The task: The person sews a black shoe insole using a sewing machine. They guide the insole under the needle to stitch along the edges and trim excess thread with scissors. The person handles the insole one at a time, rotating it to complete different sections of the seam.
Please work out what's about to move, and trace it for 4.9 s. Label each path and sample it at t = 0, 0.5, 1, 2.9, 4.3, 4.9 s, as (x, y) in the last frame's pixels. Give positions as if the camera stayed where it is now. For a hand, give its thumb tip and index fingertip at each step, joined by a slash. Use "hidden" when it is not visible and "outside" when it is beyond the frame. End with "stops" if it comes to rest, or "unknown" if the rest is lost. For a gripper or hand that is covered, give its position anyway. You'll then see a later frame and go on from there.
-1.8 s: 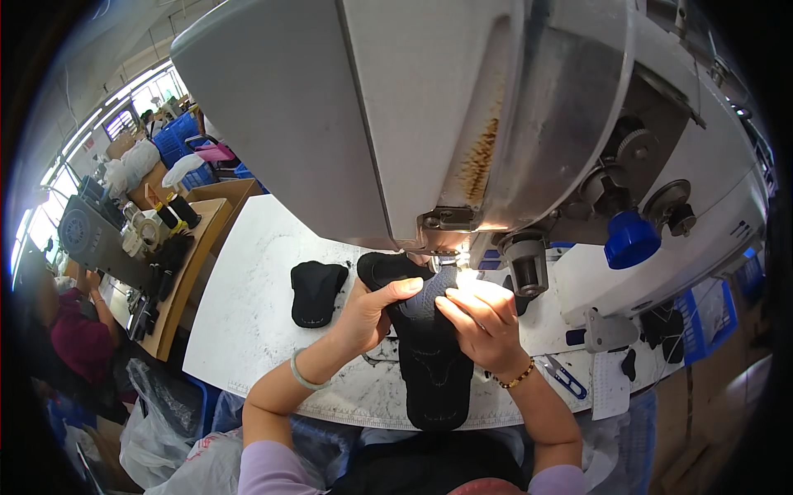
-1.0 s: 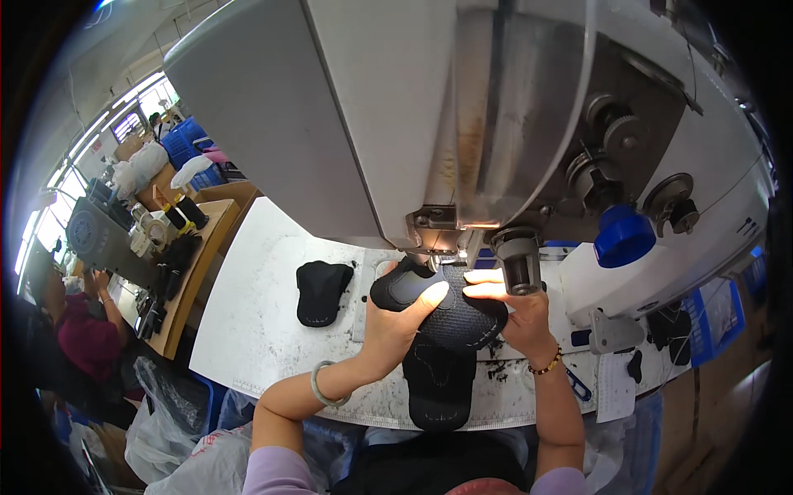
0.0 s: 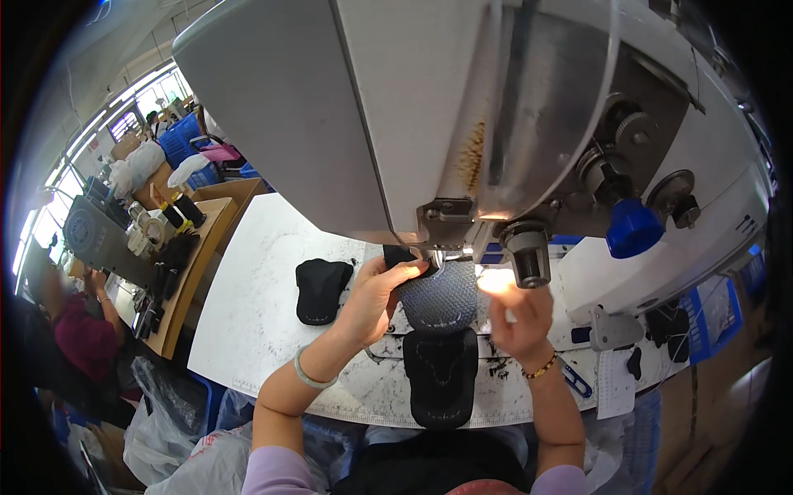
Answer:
black mesh insole: (435, 291) (356, 249) (321, 290) stops
black mesh insole: (440, 377) (440, 377) (440, 377) (435, 338) (437, 299) (437, 301)
small black T-shaped patch: hidden (522, 291) (522, 291) (438, 315) (427, 272) (427, 273)
left hand: (412, 263)/(424, 258) (333, 221)/(342, 215) (310, 273)/(290, 261) (434, 318)/(444, 312) (417, 253)/(425, 248) (421, 262)/(426, 260)
right hand: (491, 299)/(484, 287) (550, 245)/(549, 231) (538, 278)/(541, 263) (454, 314)/(478, 306) (447, 308)/(449, 281) (449, 309)/(448, 281)

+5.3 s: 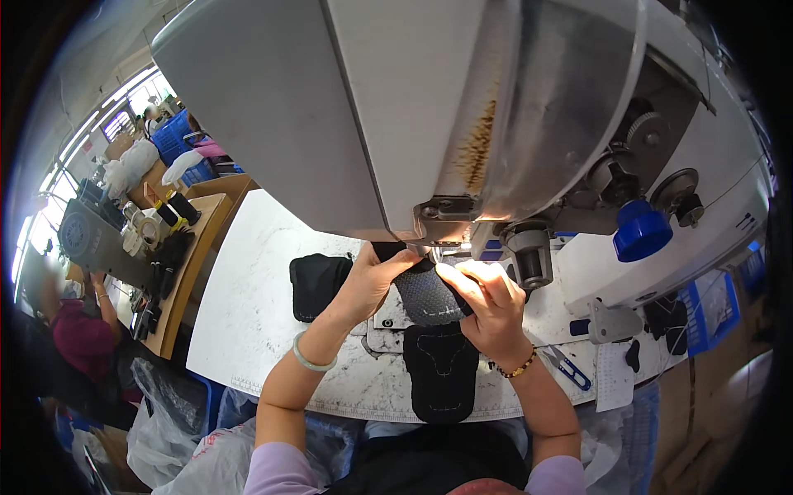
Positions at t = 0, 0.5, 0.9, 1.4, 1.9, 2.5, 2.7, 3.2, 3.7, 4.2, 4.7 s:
black mesh insole: (429, 288) (430, 282) (427, 272) (424, 277) (419, 280) (422, 284) (421, 285) (423, 280) (437, 279) (442, 282) (432, 279)
small black T-shaped patch: (419, 265) (416, 261) (399, 263) (399, 275) (401, 280) (422, 286) (423, 287) (419, 279) (441, 284) (448, 282) (434, 273)
left hand: (415, 253)/(419, 235) (409, 255)/(414, 241) (416, 258)/(424, 258) (425, 268)/(426, 259) (406, 259)/(411, 242) (424, 272)/(421, 262) (425, 269)/(427, 264) (365, 298)/(373, 283) (421, 306)/(433, 289) (427, 299)/(437, 287) (417, 279)/(426, 267)
right hand: (469, 306)/(445, 275) (482, 296)/(458, 275) (451, 302)/(434, 292) (477, 289)/(461, 282) (483, 290)/(459, 280) (472, 291)/(485, 287) (471, 292)/(482, 278) (456, 294)/(480, 285) (476, 297)/(472, 285) (471, 298)/(469, 296) (457, 301)/(443, 287)

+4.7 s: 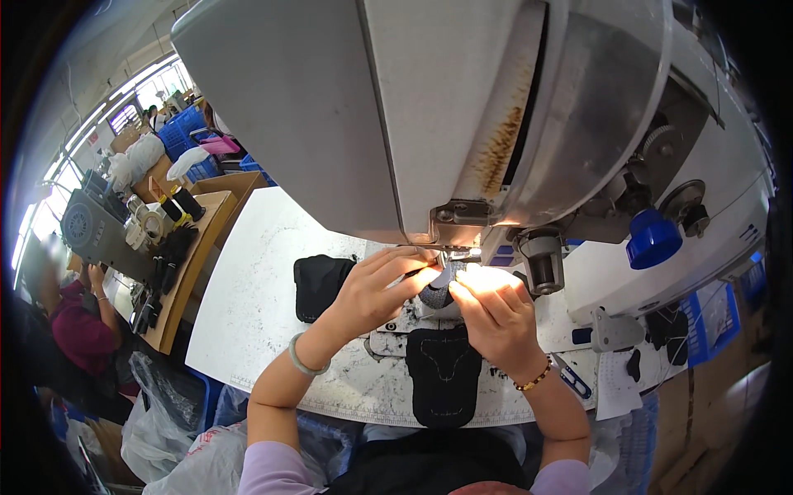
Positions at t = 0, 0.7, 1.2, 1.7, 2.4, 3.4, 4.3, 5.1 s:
black mesh insole: (439, 283) (440, 273) (443, 275) (446, 275) (440, 300) (444, 292) (434, 274) (445, 275)
small black T-shaped patch: (440, 277) hidden hidden hidden (434, 301) (442, 281) hidden hidden
left hand: (423, 283)/(432, 271) (417, 270)/(426, 262) (411, 280)/(429, 268) (412, 295)/(431, 279) (412, 311)/(435, 277) (419, 294)/(435, 269) (393, 277)/(419, 261) (422, 294)/(428, 268)
right hand: (462, 306)/(449, 291) (461, 292)/(459, 273) (455, 304)/(455, 292) (464, 288)/(464, 273) (459, 309)/(463, 302) (464, 314)/(459, 302) (456, 296)/(453, 289) (458, 290)/(460, 270)

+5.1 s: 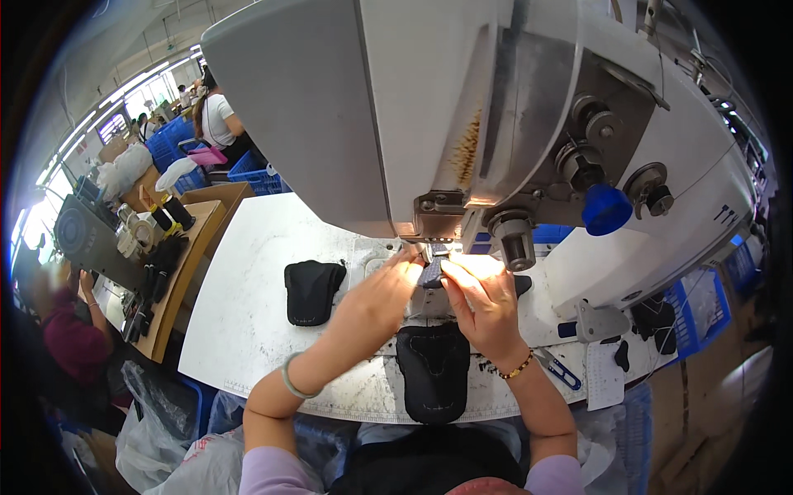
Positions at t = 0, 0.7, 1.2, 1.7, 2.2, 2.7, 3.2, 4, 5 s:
black mesh insole: (431, 272) (405, 290) (410, 296) (438, 296) (433, 294) (423, 288) (420, 285) (317, 293) (317, 293)
black mesh insole: (434, 372) (434, 372) (434, 372) (434, 372) (434, 372) (434, 372) (434, 372) (434, 372) (431, 335)
small black T-shaped patch: hidden (394, 282) (402, 288) (418, 286) (406, 274) (413, 263) (402, 261) hidden hidden
small black T-shaped patch: (522, 285) (522, 285) (522, 285) (522, 285) (522, 285) (522, 285) (522, 285) (507, 287) (432, 326)
left hand: (409, 291)/(415, 265) (397, 269)/(406, 251) (402, 280)/(408, 263) (439, 290)/(429, 273) (428, 275)/(421, 263) (404, 259)/(413, 256) (387, 247)/(396, 241) (333, 282)/(309, 256) (411, 303)/(421, 293)
right hand: (444, 287)/(445, 267) (449, 303)/(445, 293) (450, 311)/(437, 299) (471, 294)/(467, 279) (491, 291)/(465, 277) (463, 301)/(452, 287) (540, 245)/(539, 236) (523, 285)/(530, 274) (450, 318)/(468, 315)

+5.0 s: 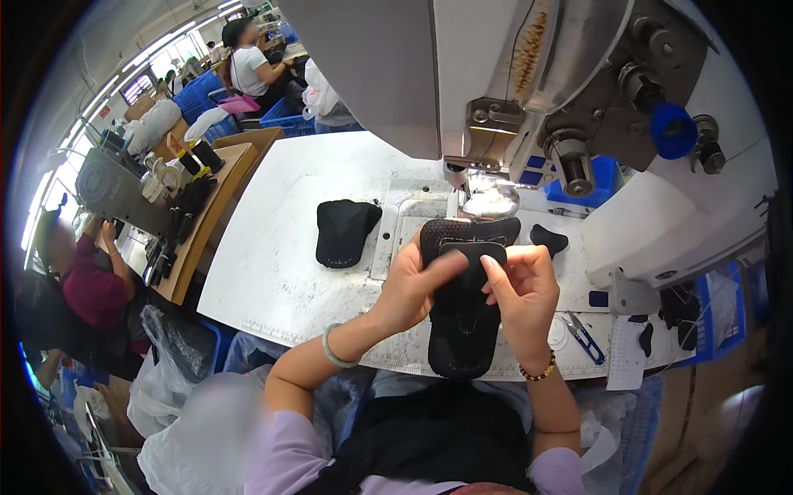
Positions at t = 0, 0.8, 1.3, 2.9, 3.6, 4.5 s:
black mesh insole: (466, 277) (463, 274) (462, 262) (464, 232) (459, 225) (462, 211)
small black T-shaped patch: (471, 262) (466, 253) (460, 244) (453, 207) (446, 205) (428, 202)
left hand: (447, 242)/(458, 234) (461, 249)/(466, 248) (455, 240)/(458, 234) (452, 201)/(458, 194) (440, 197)/(444, 184) (449, 197)/(452, 200)
right hand: (485, 264)/(504, 262) (478, 253)/(495, 252) (489, 281)/(465, 285) (477, 250)/(473, 220) (507, 248)/(486, 226) (487, 246)/(470, 233)

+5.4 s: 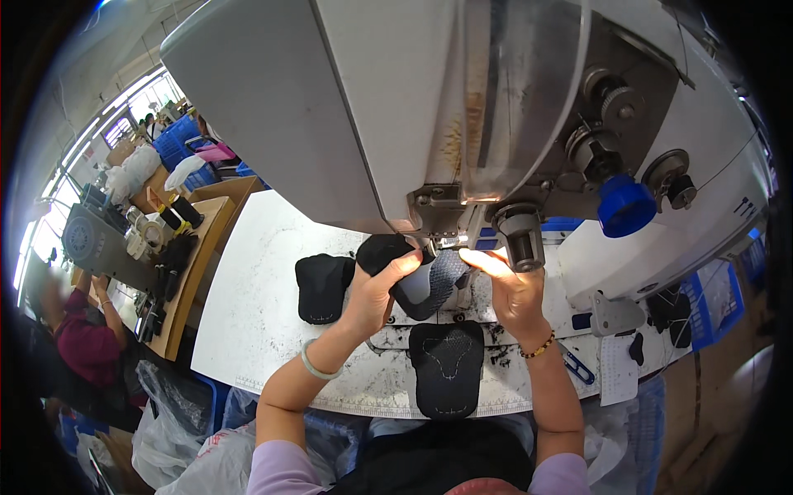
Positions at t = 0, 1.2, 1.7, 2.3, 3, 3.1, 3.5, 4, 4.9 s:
black mesh insole: (415, 275) (426, 272) (439, 273) (431, 270) (434, 266) (435, 265) (440, 266) (441, 265) (435, 286)
small black T-shaped patch: (413, 281) (426, 272) (444, 275) (433, 264) hidden hidden hidden hidden (430, 288)
left hand: (414, 257)/(419, 244) (399, 303)/(407, 290) (426, 301)/(442, 284) (413, 275)/(429, 267) (404, 260)/(415, 250) (407, 261)/(418, 253) (411, 276)/(422, 259) (410, 284)/(426, 264) (406, 302)/(426, 270)
right hand: (484, 272)/(476, 263) (455, 283)/(470, 308) (475, 289)/(466, 285) (456, 291)/(450, 277) (453, 281)/(458, 272) (455, 280)/(460, 271) (449, 288)/(450, 277) (457, 284)/(456, 271) (446, 315)/(447, 306)

